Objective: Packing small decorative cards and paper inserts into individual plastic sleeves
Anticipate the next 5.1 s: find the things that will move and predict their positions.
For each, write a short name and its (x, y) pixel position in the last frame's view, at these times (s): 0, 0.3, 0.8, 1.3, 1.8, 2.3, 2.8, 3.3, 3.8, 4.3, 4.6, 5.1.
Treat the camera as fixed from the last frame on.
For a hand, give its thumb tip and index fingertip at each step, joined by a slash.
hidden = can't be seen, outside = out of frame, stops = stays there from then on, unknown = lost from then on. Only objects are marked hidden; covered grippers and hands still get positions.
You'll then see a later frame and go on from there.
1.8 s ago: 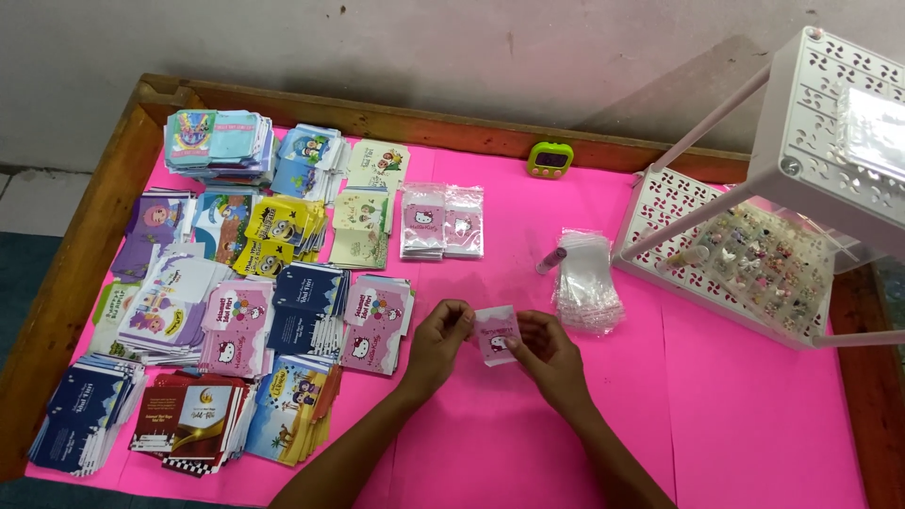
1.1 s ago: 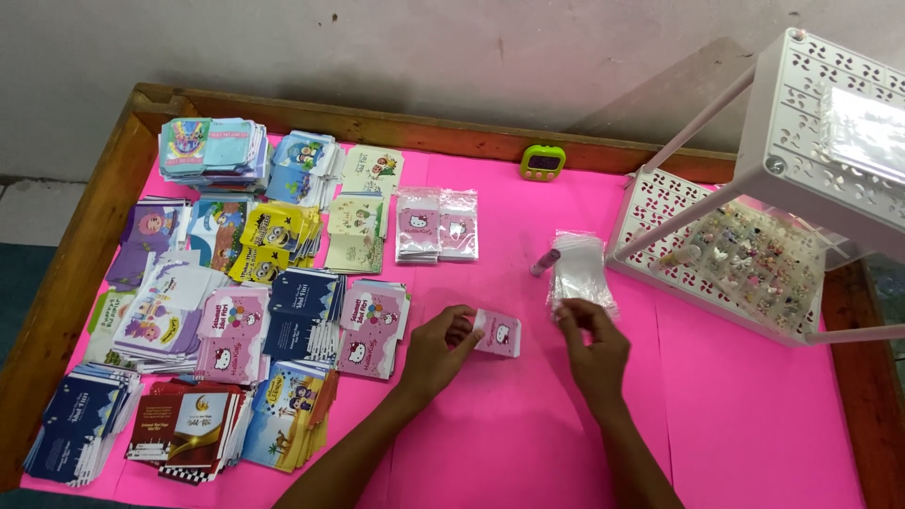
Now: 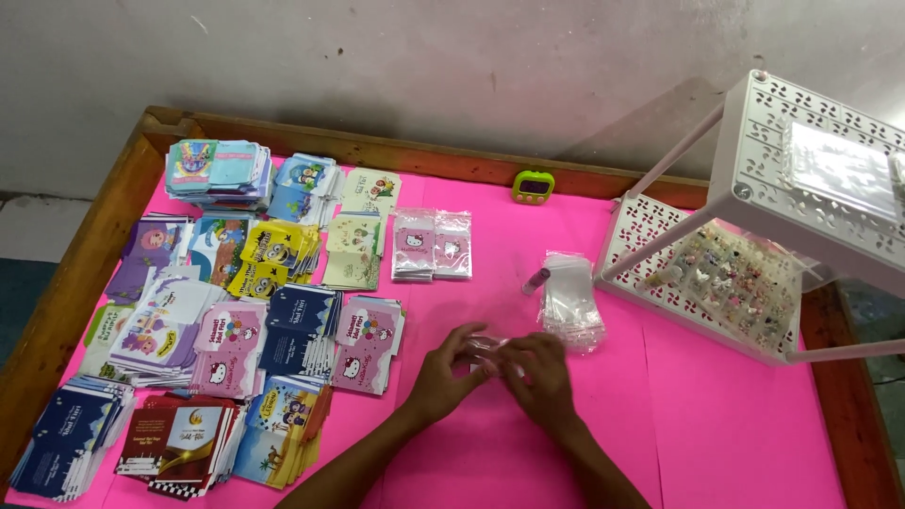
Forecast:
folded pink Hello Kitty card: (485, 356) (494, 357) (491, 367) (496, 367) (509, 346) (495, 363) (488, 349) (481, 344) (487, 338) stops
clear plastic sleeve: (484, 349) (456, 328) (450, 330) (445, 332) (454, 333) (464, 333) (465, 331) (475, 339) (484, 335) stops
left hand: (497, 369)/(488, 327) (459, 330)/(460, 313) (457, 329)/(457, 312) (452, 326)/(451, 310) (454, 327)/(453, 311) (468, 338)/(467, 320) (466, 336)/(462, 316) (477, 343)/(466, 318) (462, 334)/(465, 322) (471, 339)/(471, 329) (479, 345)/(478, 329) (478, 345)/(475, 325)
right hand: (498, 361)/(502, 353) (500, 357)/(501, 327) (483, 375)/(494, 350) (502, 357)/(505, 332) (529, 345)/(529, 336) (507, 354)/(509, 345) (507, 353)/(512, 338) (505, 355)/(516, 344) (512, 351)/(528, 339) (516, 350)/(531, 330) stops

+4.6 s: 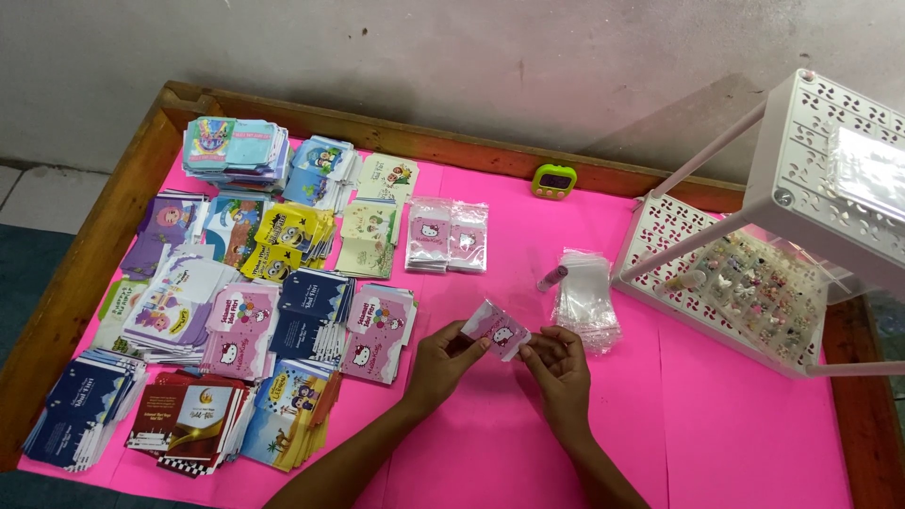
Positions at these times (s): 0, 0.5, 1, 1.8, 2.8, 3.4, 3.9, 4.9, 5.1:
folded pink Hello Kitty card: (498, 332) (503, 333) (505, 332) (509, 338) (507, 334) (507, 333) (490, 313) (507, 327) (505, 327)
clear plastic sleeve: (496, 331) (501, 332) (505, 332) (509, 338) (507, 334) (507, 333) (490, 313) (507, 324) (505, 324)
left hand: (488, 343)/(488, 327) (487, 344)/(485, 323) (474, 332)/(477, 319) (476, 333)/(481, 320) (477, 333)/(478, 315) (479, 333)/(480, 319) (488, 347)/(477, 333) (482, 342)/(480, 341) (480, 341)/(480, 343)
right hand: (526, 353)/(542, 331) (528, 351)/(549, 329) (529, 349)/(552, 326) (527, 350)/(550, 323) (533, 346)/(564, 323) (533, 347)/(564, 323) (527, 350)/(536, 330) (525, 350)/(525, 347) (524, 350)/(523, 346)

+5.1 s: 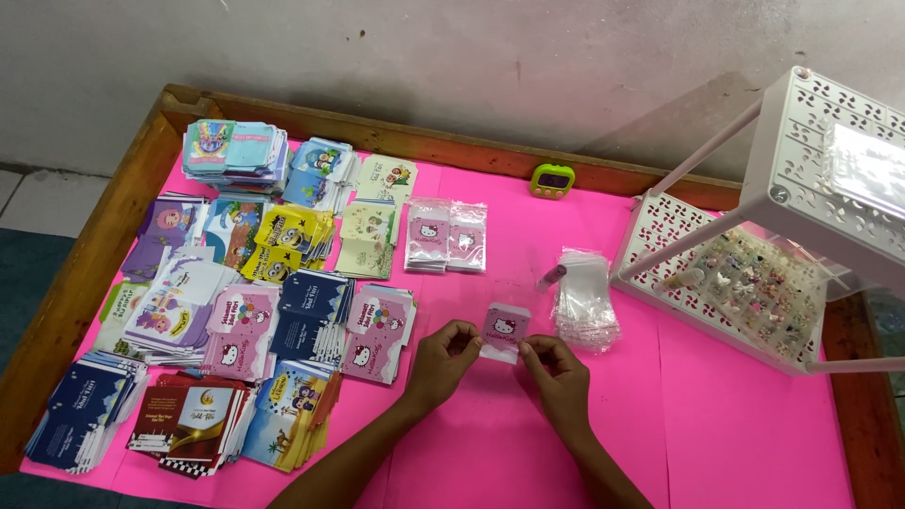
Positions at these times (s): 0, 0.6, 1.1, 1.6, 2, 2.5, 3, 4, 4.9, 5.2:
folded pink Hello Kitty card: (505, 327) (533, 363) (523, 346) (493, 286) (471, 239) (465, 243) stops
clear plastic sleeve: (505, 324) (533, 363) (525, 342) (493, 285) (471, 236) (465, 240) stops
unfolded Hello Kitty card with white back: (375, 334) (375, 334) (375, 334) (375, 334) (375, 334) (375, 334) (375, 334) (374, 318) (375, 312) (444, 300)
left hand: (480, 341)/(479, 343) (502, 370)/(498, 370) (495, 356)/(493, 353) (461, 322)/(451, 304) (476, 338)/(476, 323) (473, 335)/(476, 324) (477, 335)/(481, 324) (395, 330)/(384, 324) (388, 315)/(376, 314) (419, 308)/(415, 301)
right hand: (523, 350)/(523, 345) (511, 362)/(510, 352) (524, 348)/(521, 333) (494, 315)/(496, 317) (478, 263)/(488, 255) (474, 264)/(488, 251) (476, 295)/(489, 282) (505, 354)/(505, 347) stops

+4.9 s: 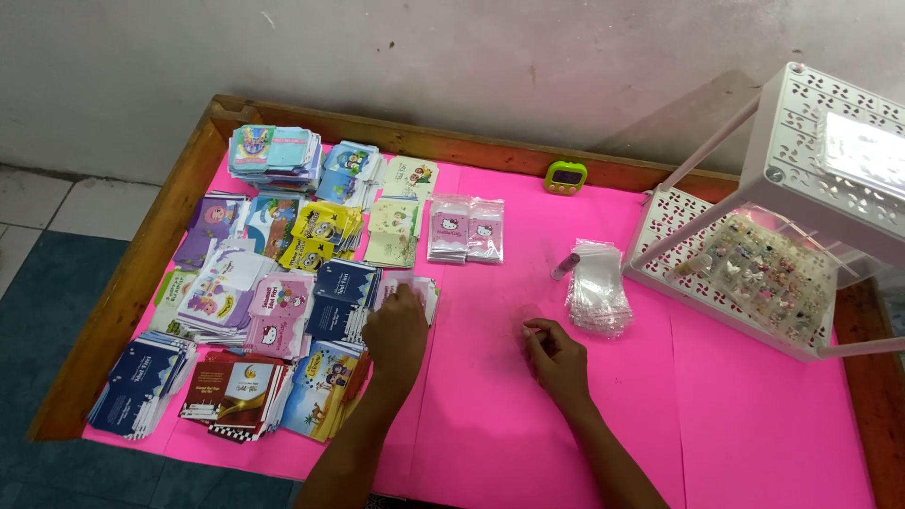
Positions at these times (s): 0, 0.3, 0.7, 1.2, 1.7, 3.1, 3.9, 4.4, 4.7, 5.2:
unfolded Hello Kitty card with white back: (403, 294) (468, 278) (501, 353) (505, 351) (500, 348) (498, 336) stops
purple glue stick: (566, 266) (566, 266) (566, 266) (566, 266) (566, 264) (532, 383) (530, 334) (529, 333) (532, 338) (540, 373)
left hand: (415, 296)/(404, 296) (446, 284)/(442, 279) (498, 326)/(505, 321) (509, 343)/(501, 336) (500, 356)/(524, 335) (504, 342)/(510, 335) (507, 345)/(507, 343) stops
right hand: (526, 335)/(523, 329) (528, 334)/(525, 329) (538, 325)/(536, 316) (537, 330)/(538, 317) (555, 271)/(575, 257) (512, 379)/(521, 376) (516, 327)/(523, 325) (514, 328)/(521, 325) (517, 333)/(526, 332) (523, 368)/(532, 366)

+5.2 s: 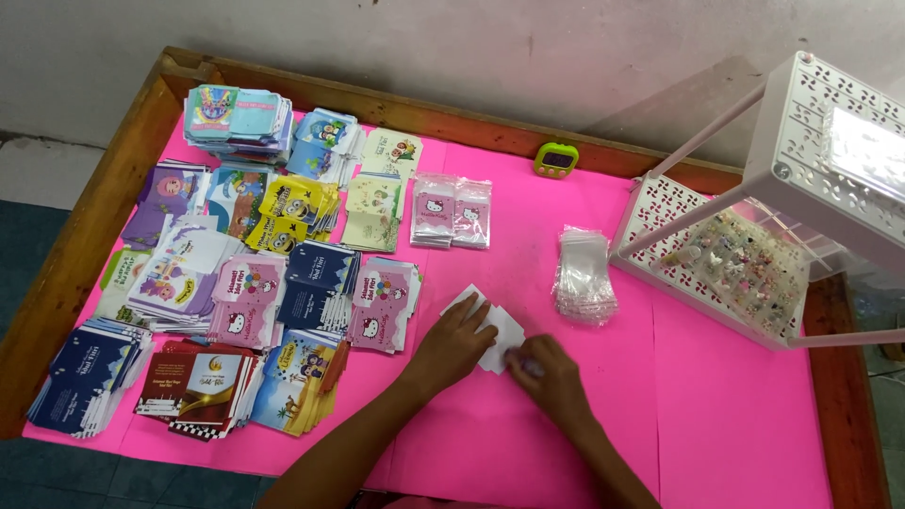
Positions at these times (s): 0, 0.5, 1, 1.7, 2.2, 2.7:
purple glue stick: (527, 365) (528, 360) (521, 331) (532, 358) (534, 352) (523, 329)
right hand: (510, 359)/(519, 358) (511, 352)/(521, 353) (508, 326)/(516, 323) (517, 351)/(526, 353) (519, 347)/(528, 348) (510, 325)/(519, 324)

